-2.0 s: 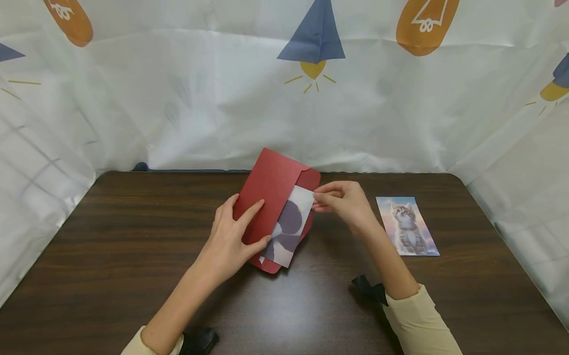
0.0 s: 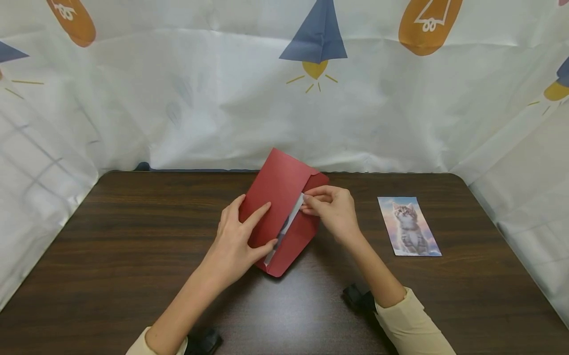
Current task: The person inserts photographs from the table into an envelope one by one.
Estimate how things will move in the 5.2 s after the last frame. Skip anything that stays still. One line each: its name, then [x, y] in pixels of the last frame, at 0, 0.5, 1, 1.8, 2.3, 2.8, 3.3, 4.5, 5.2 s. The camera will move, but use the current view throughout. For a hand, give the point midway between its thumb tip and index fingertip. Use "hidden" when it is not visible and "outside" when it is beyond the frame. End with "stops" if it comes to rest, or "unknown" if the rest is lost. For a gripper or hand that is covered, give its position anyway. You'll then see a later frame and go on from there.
right hand: [295, 197] [296, 197] [299, 196] [327, 181] [348, 174] [359, 173] [368, 174] [394, 175] [402, 180]

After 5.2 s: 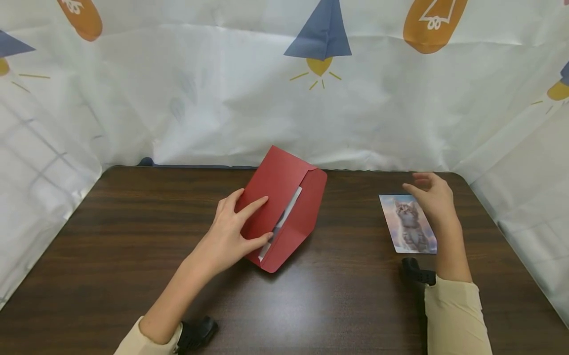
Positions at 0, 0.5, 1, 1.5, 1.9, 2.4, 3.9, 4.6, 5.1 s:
kitten photograph: [410, 224] [410, 224] [410, 224] [410, 224] [409, 224] [408, 226] [405, 227] [400, 224] [392, 221]
right hand: [404, 178] [406, 184] [412, 190] [414, 194] [415, 199] [414, 200] [411, 194] [413, 191] [411, 189]

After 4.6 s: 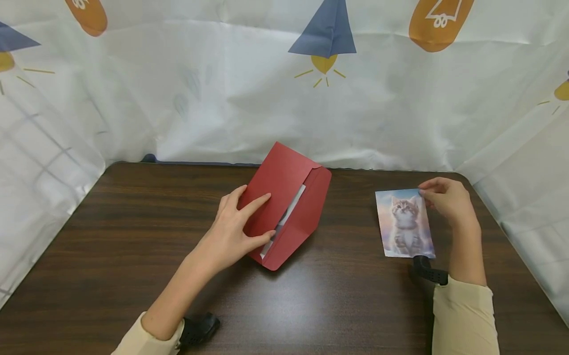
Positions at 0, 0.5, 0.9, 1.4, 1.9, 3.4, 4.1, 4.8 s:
kitten photograph: [405, 223] [397, 220] [395, 219] [389, 217] [386, 214] [373, 207] [364, 207] [357, 209]
right hand: [416, 191] [414, 189] [411, 186] [410, 186] [409, 185] [398, 179] [390, 178] [383, 179]

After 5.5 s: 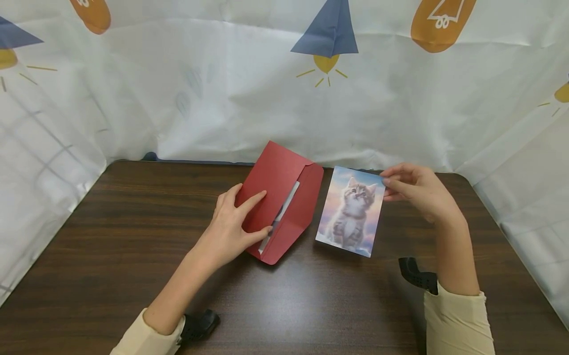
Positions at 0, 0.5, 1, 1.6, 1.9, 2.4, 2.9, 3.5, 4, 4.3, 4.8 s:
gray and white photograph: [280, 216] [282, 217] [284, 217] [286, 219] [286, 220] [288, 221] [282, 235] [272, 253] stops
kitten photograph: [351, 211] [348, 213] [343, 215] [336, 220] [332, 224] [328, 226] [322, 223] [316, 220] [314, 220] [312, 220] [309, 222]
left hand: [256, 213] [258, 214] [259, 215] [261, 216] [262, 217] [265, 218] [267, 219] stops
right hand: [376, 180] [373, 181] [367, 183] [357, 187] [352, 189] [348, 191] [345, 192] [341, 194] [337, 192] [335, 194] [332, 194]

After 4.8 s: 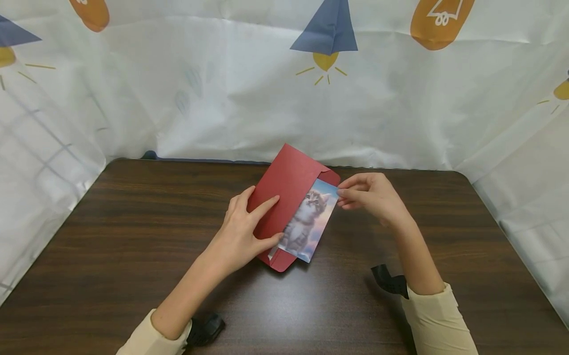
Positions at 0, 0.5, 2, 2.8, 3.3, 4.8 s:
kitten photograph: [309, 220] [306, 220] [298, 223] [294, 224] [295, 226] [287, 226]
right hand: [331, 192] [327, 193] [315, 193] [309, 194] [308, 195] [318, 196]

